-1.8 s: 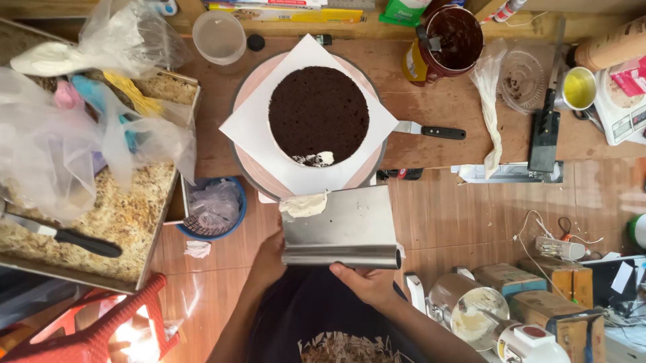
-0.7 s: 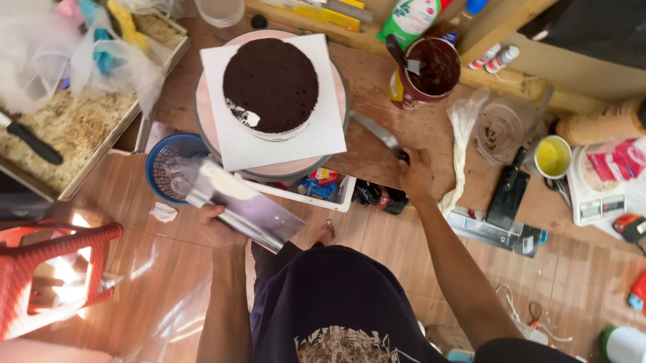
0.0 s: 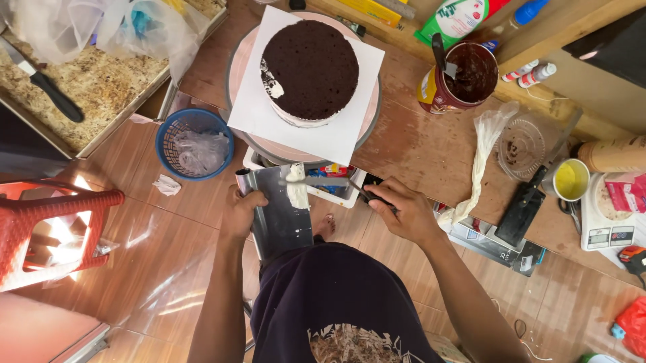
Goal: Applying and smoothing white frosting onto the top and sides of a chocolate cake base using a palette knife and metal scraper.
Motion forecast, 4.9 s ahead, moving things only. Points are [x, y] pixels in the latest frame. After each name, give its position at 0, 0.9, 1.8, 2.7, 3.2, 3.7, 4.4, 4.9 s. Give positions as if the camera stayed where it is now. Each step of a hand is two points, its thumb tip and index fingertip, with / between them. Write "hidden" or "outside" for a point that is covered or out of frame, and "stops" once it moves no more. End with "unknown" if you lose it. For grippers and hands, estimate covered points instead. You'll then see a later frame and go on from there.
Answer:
metal bench scraper: [277, 210] [271, 204] [285, 187] [282, 197] [277, 189] [275, 188] [279, 191] [273, 183]
black-handled offset palette knife: [343, 182] [343, 171] [368, 138] [351, 158] [360, 134] [354, 134] [345, 165] [361, 140]
left hand: [261, 198]/[262, 199] [257, 192]/[258, 195] [271, 181]/[270, 181] [267, 189]/[268, 189] [263, 185]/[260, 185] [261, 185]/[260, 182] [263, 184]/[262, 183] [256, 179]/[254, 176]
right hand: [371, 203]/[368, 188] [366, 187]/[360, 174] [389, 158]/[386, 147] [379, 178]/[374, 164] [385, 155]/[383, 143] [378, 157]/[377, 144] [372, 184]/[367, 169] [387, 162]/[385, 149]

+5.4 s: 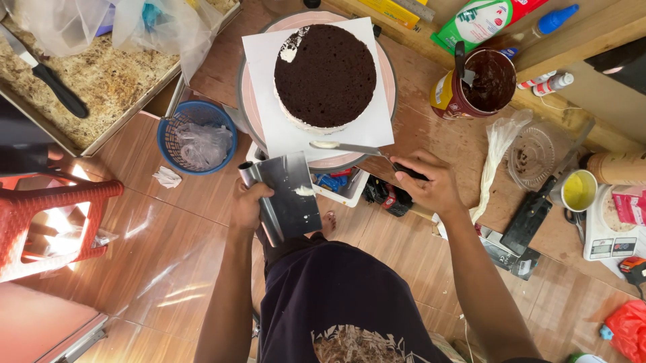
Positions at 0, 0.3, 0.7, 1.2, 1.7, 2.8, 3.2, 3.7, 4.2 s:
metal bench scraper: [284, 197] [267, 187] [284, 209] [273, 188] [268, 179] [272, 197] [249, 199] [247, 228] [280, 230]
black-handled offset palette knife: [371, 151] [363, 179] [353, 182] [384, 156] [384, 138] [399, 158] [360, 194] [316, 228] [338, 180]
left hand: [266, 189]/[265, 188] [248, 179]/[250, 171] [263, 201]/[266, 196] [250, 180]/[253, 174] [242, 173]/[245, 169] [250, 182]/[256, 175] [238, 181]/[247, 174] [257, 207]/[264, 206] [261, 169]/[288, 185]
right hand: [398, 173]/[395, 157] [394, 194]/[388, 177] [378, 198]/[375, 179] [414, 177]/[410, 160] [416, 156]/[412, 151] [412, 187]/[412, 174] [383, 210]/[381, 194] [341, 240]/[337, 225] [367, 212]/[364, 191]

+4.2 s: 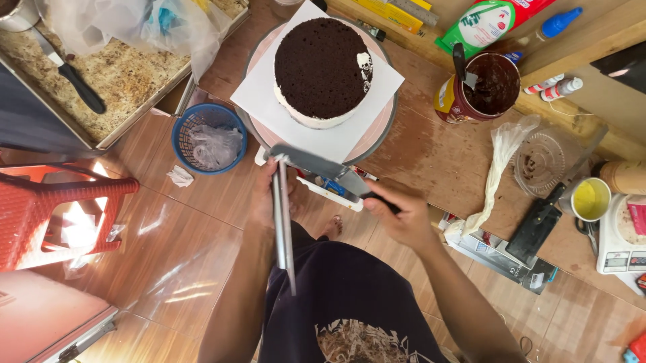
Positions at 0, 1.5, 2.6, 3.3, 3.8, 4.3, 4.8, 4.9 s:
metal bench scraper: [284, 222] [288, 196] [303, 195] [292, 191] [286, 186] [294, 202] [304, 212] [303, 209]
black-handled offset palette knife: [341, 174] [375, 154] [367, 144] [375, 147] [392, 136] [388, 164] [405, 192] [417, 184]
left hand: [268, 162]/[293, 179] [263, 165]/[261, 185] [286, 169]/[299, 163] [272, 165]/[288, 161] [266, 161]/[280, 155] [258, 154]/[275, 161] [280, 151]/[294, 150] [277, 152]/[291, 151]
right hand: [370, 207]/[366, 186] [400, 182]/[396, 163] [389, 173]/[383, 155] [404, 167]/[399, 149] [420, 158]/[418, 142] [410, 182]/[403, 174] [423, 203]/[420, 192] [434, 197]/[435, 185]

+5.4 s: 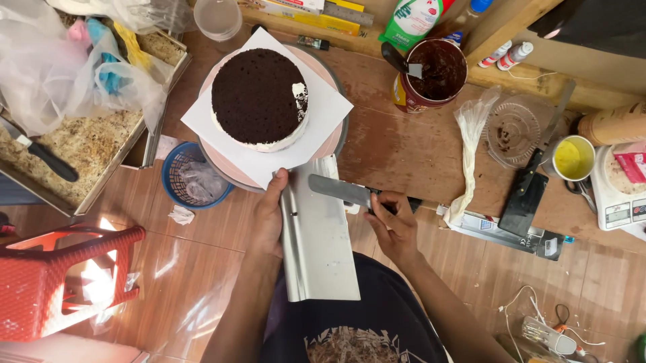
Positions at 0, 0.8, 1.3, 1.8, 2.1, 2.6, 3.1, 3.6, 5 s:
metal bench scraper: [317, 230] [381, 201] [452, 205] [358, 175] [347, 172] [342, 167] [340, 169] stops
black-handled offset palette knife: [366, 197] [396, 144] [385, 147] stops
chocolate cake on white square board: [259, 98] [259, 98] [259, 98] [289, 111] stops
pink cake turntable with grey rim: [273, 118] [273, 118] [273, 118] [292, 127] stops
small white wad of tissue: hidden [330, 221] [342, 230] [217, 190] [229, 197] [218, 183] [226, 197] [227, 198] [236, 211]
left hand: [279, 171]/[296, 172] [307, 171]/[338, 178] [353, 205]/[370, 211] [210, 164]/[227, 163] [225, 171]/[233, 179] [203, 153]/[227, 161] [211, 162]/[241, 182] [204, 165]/[238, 177] [210, 170]/[253, 192]
right hand: [365, 214]/[369, 198] [397, 173]/[407, 157] [417, 227]/[406, 228] [340, 206]/[344, 199] [333, 204]/[335, 200] [329, 196]/[333, 190] [327, 198]/[329, 193] [328, 199]/[329, 193] [325, 199]/[329, 187]

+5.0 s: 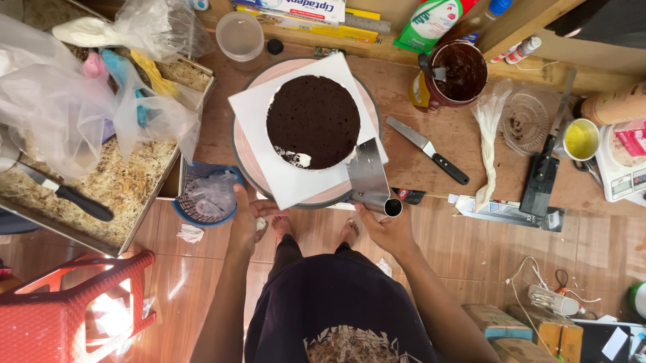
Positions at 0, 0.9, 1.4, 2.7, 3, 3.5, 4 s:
small white wad of tissue: [260, 224] [265, 228] [267, 224] [274, 224] [273, 224] [274, 226] [275, 229]
left hand: [232, 185]/[273, 202] [239, 190]/[274, 199] [240, 191]/[269, 195] [246, 192]/[280, 195] [245, 191]/[277, 193] [247, 192]/[279, 198] [250, 194]/[283, 206]

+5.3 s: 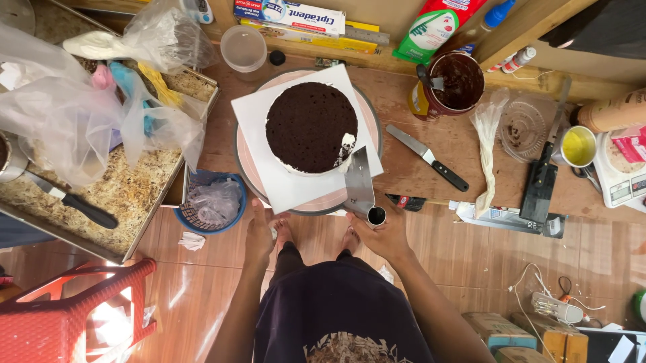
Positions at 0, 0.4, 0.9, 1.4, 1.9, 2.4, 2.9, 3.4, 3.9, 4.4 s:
left hand: [252, 199]/[282, 210] [250, 199]/[282, 211] [246, 203]/[273, 203] [252, 202]/[279, 206] [254, 201]/[287, 216] [241, 205]/[273, 208] [282, 212]/[287, 210] [273, 221]/[279, 210] [281, 225]/[287, 208] [287, 232]/[291, 210]

